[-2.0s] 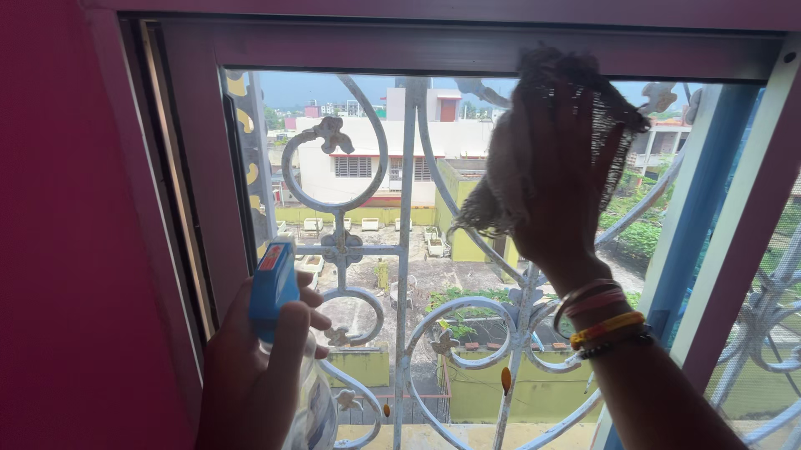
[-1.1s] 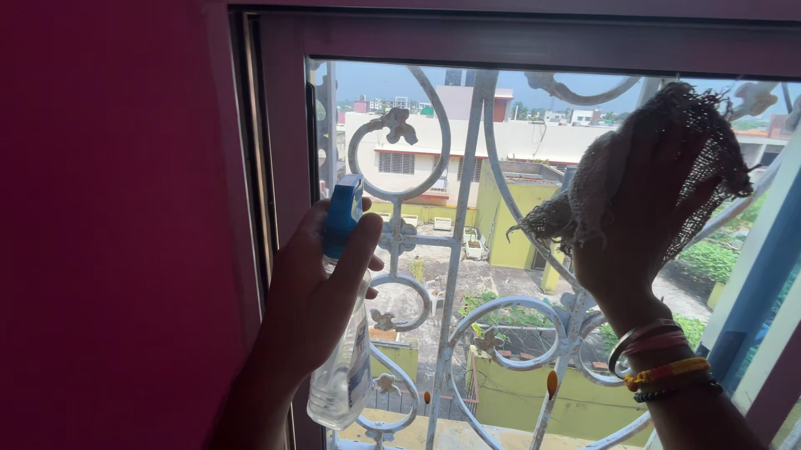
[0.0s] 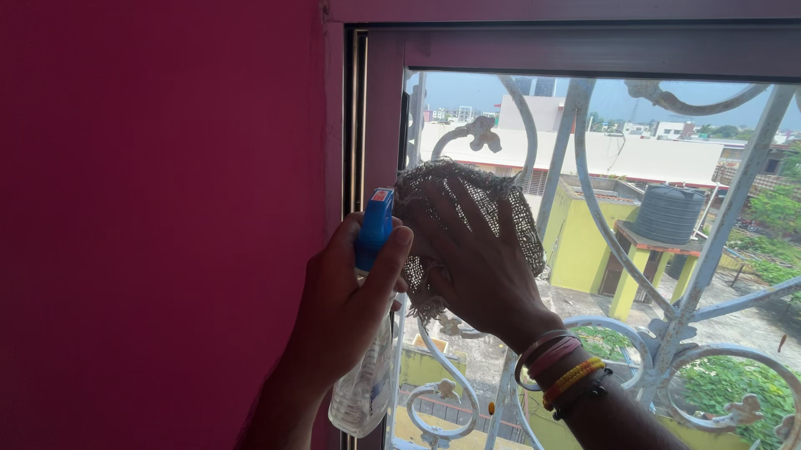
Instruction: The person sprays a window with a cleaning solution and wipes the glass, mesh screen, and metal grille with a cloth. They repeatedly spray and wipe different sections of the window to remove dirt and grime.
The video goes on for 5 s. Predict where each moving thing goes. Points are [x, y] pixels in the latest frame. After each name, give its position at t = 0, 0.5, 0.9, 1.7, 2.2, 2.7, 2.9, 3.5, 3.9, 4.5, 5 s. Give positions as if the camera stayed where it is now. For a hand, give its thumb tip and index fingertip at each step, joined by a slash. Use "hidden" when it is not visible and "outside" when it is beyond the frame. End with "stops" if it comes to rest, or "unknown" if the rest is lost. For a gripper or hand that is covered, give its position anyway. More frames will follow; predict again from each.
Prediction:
clear spray bottle with blue nozzle: [369, 315] [391, 316] [417, 313] [526, 337] [492, 333] [460, 325] [448, 325] [436, 321] [449, 318] [461, 309] [476, 312]
grey loosely woven cloth: [466, 231] [547, 219] [673, 208] outside [785, 233] [636, 197] [564, 212] [487, 282] [499, 233] [711, 180] outside
left hand: [403, 237]/[399, 239] [430, 240]/[423, 236] [459, 241]/[451, 241] [573, 285]/[552, 311] [531, 281]/[511, 312] [497, 280]/[491, 297] [483, 282]/[472, 308] [472, 282]/[464, 295] [483, 281]/[474, 302] [494, 269]/[491, 286] [513, 275]/[503, 291]
right hand: [426, 267]/[411, 208] [498, 255]/[506, 184] [597, 233]/[643, 155] [784, 290]/outside [741, 244]/outside [561, 220]/[603, 145] [504, 242]/[527, 172] [449, 343]/[446, 308] [451, 284]/[444, 241] [628, 205]/[694, 122] [741, 297]/outside

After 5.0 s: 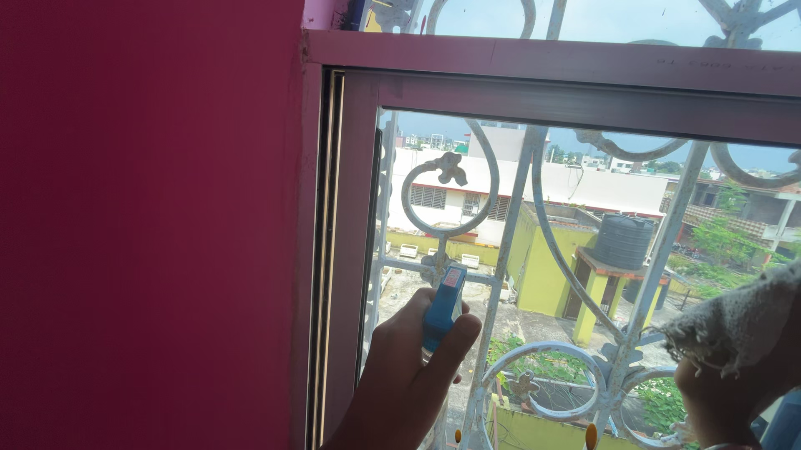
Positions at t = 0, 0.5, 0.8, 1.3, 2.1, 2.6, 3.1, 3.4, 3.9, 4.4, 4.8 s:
clear spray bottle with blue nozzle: [434, 356] [427, 363] [404, 369] [373, 373] [393, 374] [417, 387] [418, 406] [405, 413] [376, 422] [410, 431] [421, 440]
grey loosely woven cloth: [745, 323] [684, 340] [595, 324] [456, 314] [536, 344] [667, 355] [656, 366] [550, 354] [449, 386] [532, 410] [658, 419]
left hand: [470, 319]/[462, 333] [462, 327]/[452, 342] [438, 333]/[433, 342] [404, 330]/[402, 336] [424, 324]/[425, 327] [449, 337]/[452, 332] [448, 348]/[458, 341] [434, 356]/[443, 345] [401, 362]/[415, 351] [438, 373]/[448, 362] [450, 384]/[457, 369]
right hand: [688, 336]/[788, 281] [618, 342]/[710, 305] [537, 335]/[600, 278] [398, 351]/[405, 293] [492, 368]/[507, 306] [596, 358]/[670, 310] [594, 357]/[690, 319] [489, 357]/[524, 309] [395, 425]/[395, 374] [488, 425]/[502, 369] [582, 425]/[666, 378]

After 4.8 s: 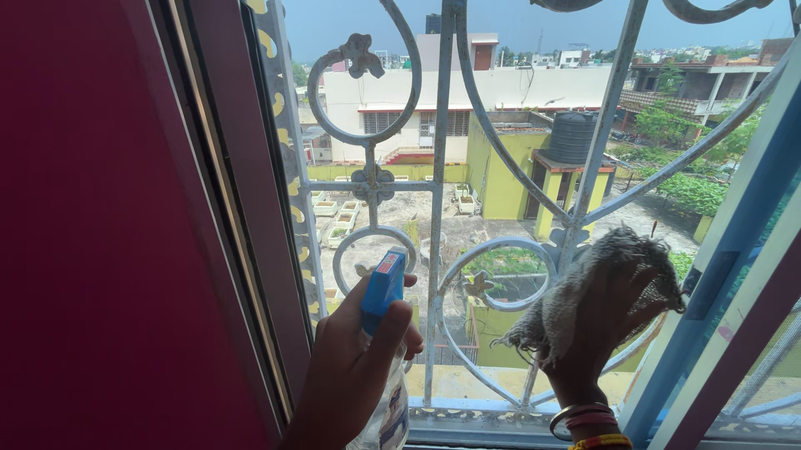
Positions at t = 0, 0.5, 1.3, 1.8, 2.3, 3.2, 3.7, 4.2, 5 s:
clear spray bottle with blue nozzle: [383, 357] [380, 365] [378, 382] [347, 391] [326, 399] [408, 401] [429, 411] [427, 415] [431, 422]
grey loosely woven cloth: [598, 296] [642, 334] [552, 333] [433, 324] [395, 362] [524, 349] [615, 375] [604, 414] [479, 421]
left hand: [403, 302]/[411, 287] [400, 308]/[410, 291] [398, 321]/[411, 306] [357, 329]/[374, 310] [335, 334]/[357, 313] [433, 346]/[443, 329] [454, 355]/[463, 341] [452, 360]/[463, 345] [464, 369]/[470, 351]
right hand: [534, 315]/[604, 260] [579, 329]/[662, 304] [503, 331]/[566, 307] [390, 353]/[397, 304] [356, 401]/[365, 391] [485, 365]/[508, 317] [554, 373]/[645, 360] [604, 391]/[643, 405] [453, 384]/[438, 380]

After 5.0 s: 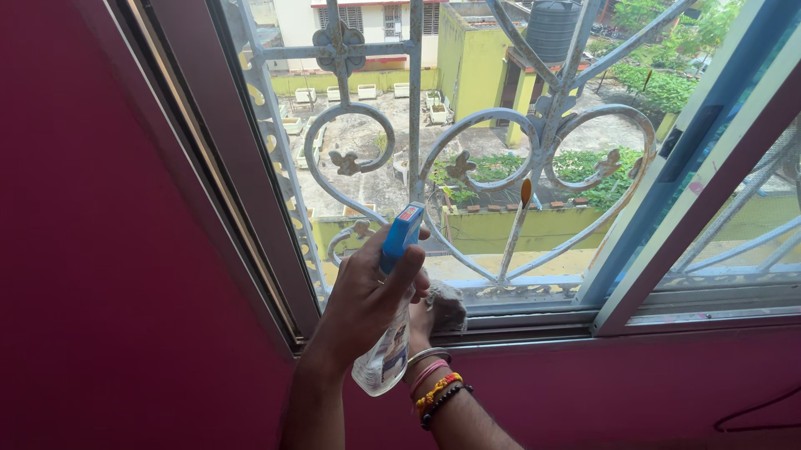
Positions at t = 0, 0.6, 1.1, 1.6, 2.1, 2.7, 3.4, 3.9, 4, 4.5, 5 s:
clear spray bottle with blue nozzle: [389, 302] [424, 307] [507, 306] [567, 295] [591, 274] [657, 191] [720, 99] [729, 92] [719, 96] [655, 141] [656, 181]
grey loosely woven cloth: [443, 307] [496, 301] [633, 292] [648, 277] [707, 205] outside outside outside outside outside [772, 143]
left hand: [419, 250]/[428, 237] [459, 259]/[465, 246] [560, 262]/[548, 255] [633, 252]/[604, 243] [669, 228]/[630, 218] [776, 110]/[718, 130] outside/[794, 32] outside outside/[796, 14] [767, 39]/[716, 75] [755, 106]/[719, 125]
right hand: [418, 278]/[405, 277] [493, 286]/[503, 280] [588, 289]/[661, 276] [603, 275]/[646, 255] [643, 214]/[717, 177] [729, 88]/outside outside outside outside [728, 34]/outside [666, 158]/[753, 98]

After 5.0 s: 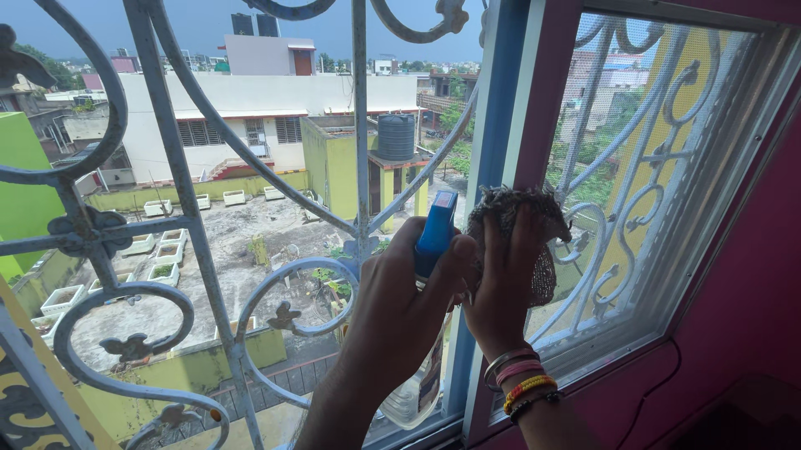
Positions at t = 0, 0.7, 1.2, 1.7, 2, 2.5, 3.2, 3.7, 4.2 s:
clear spray bottle with blue nozzle: [422, 310] [423, 378] [411, 407] [412, 428] [416, 431] [416, 433] [423, 428] [443, 370] [459, 344]
grey loosely woven cloth: [516, 241] [501, 327] [486, 358] [475, 391] [475, 403] [477, 400] [496, 332] [518, 250] [522, 217]
sliding mesh screen panel: [619, 200] [619, 200] [619, 200] [619, 200] [619, 200] [619, 200] [619, 200] [619, 200] [658, 207]
left hand: [466, 243]/[457, 251] [461, 322]/[449, 315] [446, 349]/[438, 347] [438, 378]/[429, 366] [445, 388]/[440, 367] [444, 392]/[438, 371] [442, 358]/[438, 349] [474, 299]/[465, 302] [495, 276]/[482, 283]
right hand: [455, 259]/[493, 211] [455, 335]/[492, 299] [444, 366]/[488, 335] [444, 396]/[491, 373] [443, 414]/[482, 386] [447, 415]/[485, 380] [451, 346]/[498, 311] [473, 269]/[493, 237] [476, 245]/[496, 205]

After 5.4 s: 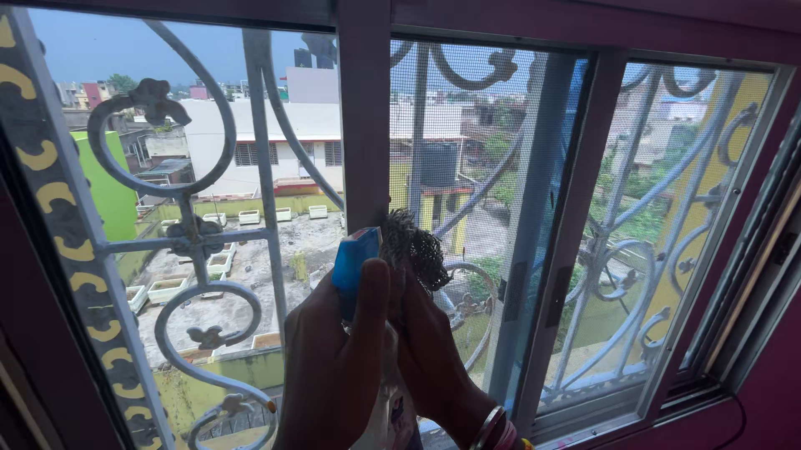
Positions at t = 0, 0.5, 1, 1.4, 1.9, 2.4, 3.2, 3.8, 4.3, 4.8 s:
clear spray bottle with blue nozzle: [373, 347] [250, 376] [138, 406] [84, 420] [14, 432] outside [45, 389] [110, 361] [140, 334] [112, 326]
grey loosely woven cloth: [411, 254] [301, 266] [220, 277] [170, 284] [134, 289] [114, 296] [78, 119] [327, 116] [518, 118] [453, 37]
sliding mesh screen panel: [532, 256] [436, 263] [379, 258] [344, 254] [331, 243] [328, 245] [338, 238] stops
left hand: [375, 267]/[390, 295] [227, 286]/[256, 329] [98, 303]/[166, 323] [45, 309]/[118, 339] [1, 313]/[29, 359] outside [14, 274]/[55, 295] [100, 249]/[117, 266] [145, 232]/[155, 260] [142, 211]/[144, 251]
right hand: [384, 311]/[385, 262] [270, 336]/[266, 277] [212, 363]/[201, 272] [167, 375]/[152, 278] [118, 382]/[116, 280] [104, 377]/[99, 280] [72, 199]/[4, 99] [311, 148]/[297, 66] [523, 132]/[557, 59] [427, 85]/outside

